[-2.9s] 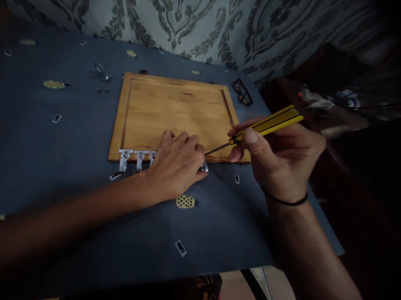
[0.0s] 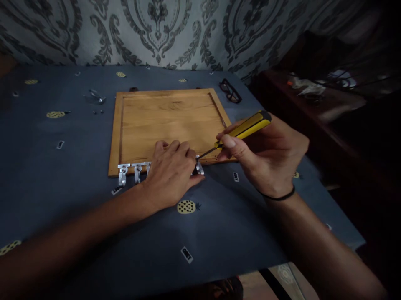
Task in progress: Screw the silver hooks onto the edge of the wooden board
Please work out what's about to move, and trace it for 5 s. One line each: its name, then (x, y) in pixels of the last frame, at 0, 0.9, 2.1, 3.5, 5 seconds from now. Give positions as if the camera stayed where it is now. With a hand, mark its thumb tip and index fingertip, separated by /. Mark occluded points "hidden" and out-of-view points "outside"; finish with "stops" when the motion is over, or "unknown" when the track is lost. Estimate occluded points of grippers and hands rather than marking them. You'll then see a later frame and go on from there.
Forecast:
yellow and black screwdriver: (238, 134) (234, 131) (238, 126) (235, 134) (231, 130)
right hand: (213, 139)/(225, 141) (217, 133)/(224, 137) (225, 129)/(227, 123) (215, 140)/(223, 132) (223, 136)/(219, 125)

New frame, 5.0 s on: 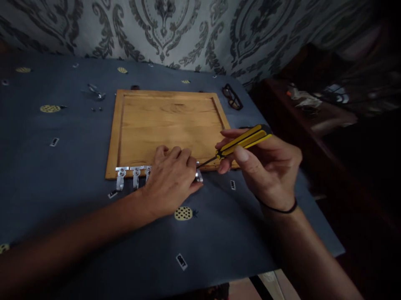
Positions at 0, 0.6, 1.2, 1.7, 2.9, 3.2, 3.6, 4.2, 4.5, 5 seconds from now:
yellow and black screwdriver: (237, 145) (232, 147) (260, 141) (251, 142) (253, 145) (242, 148) (238, 148) (240, 144) (249, 147) (245, 144)
right hand: (228, 150)/(225, 138) (221, 157)/(219, 151) (247, 142)/(244, 144) (235, 145)/(237, 145) (237, 147)/(237, 151) (226, 149)/(229, 155) (220, 151)/(225, 155) (223, 153)/(224, 152) (234, 150)/(235, 156) (225, 148)/(230, 150)

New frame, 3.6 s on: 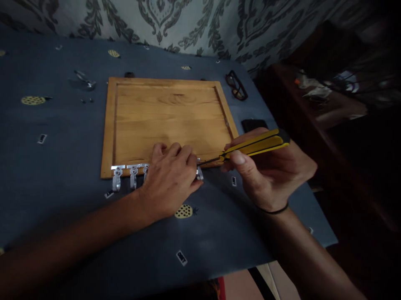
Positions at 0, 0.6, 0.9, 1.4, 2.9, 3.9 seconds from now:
yellow and black screwdriver: (246, 149) (249, 144) (260, 148) (254, 144) (245, 146) (240, 147)
left hand: (198, 177)/(189, 165) (198, 176)/(189, 163) (198, 176)/(189, 163) (198, 176)/(189, 163) (198, 176)/(189, 163) (123, 182)/(130, 174)
right hand: (226, 152)/(230, 156) (229, 156)/(229, 152) (242, 153)/(242, 158) (231, 149)/(236, 150) (222, 147)/(235, 158) (218, 148)/(230, 154)

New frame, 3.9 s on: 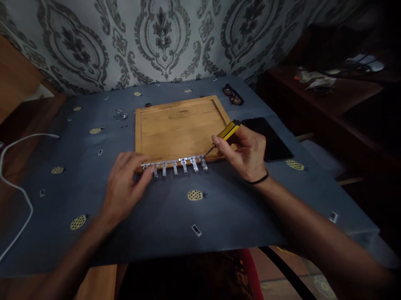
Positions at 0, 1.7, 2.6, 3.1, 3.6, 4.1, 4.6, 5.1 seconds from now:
yellow and black screwdriver: (224, 137) hidden (223, 137) (223, 136) (223, 135) (229, 132) (222, 128) (221, 124)
left hand: (152, 166)/(155, 162) (166, 180)/(164, 156) (168, 176)/(163, 155) unknown

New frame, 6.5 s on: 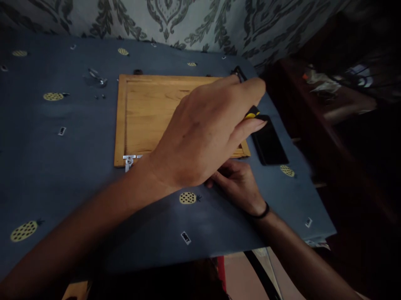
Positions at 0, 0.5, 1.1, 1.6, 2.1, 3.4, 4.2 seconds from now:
yellow and black screwdriver: (252, 113) (255, 109) (260, 103) hidden hidden (252, 120) hidden
left hand: (252, 119)/(246, 127) (241, 111)/(248, 116) (272, 84)/(250, 102) (258, 94)/(247, 110) (267, 98)/(246, 123) (252, 116)/(242, 114) (253, 100)/(241, 116)

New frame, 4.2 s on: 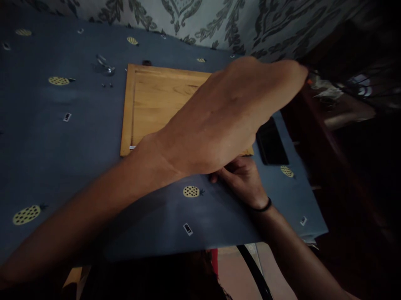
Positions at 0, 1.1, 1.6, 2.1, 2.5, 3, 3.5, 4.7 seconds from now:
left hand: (275, 92)/(256, 110) (276, 95)/(276, 110) unknown

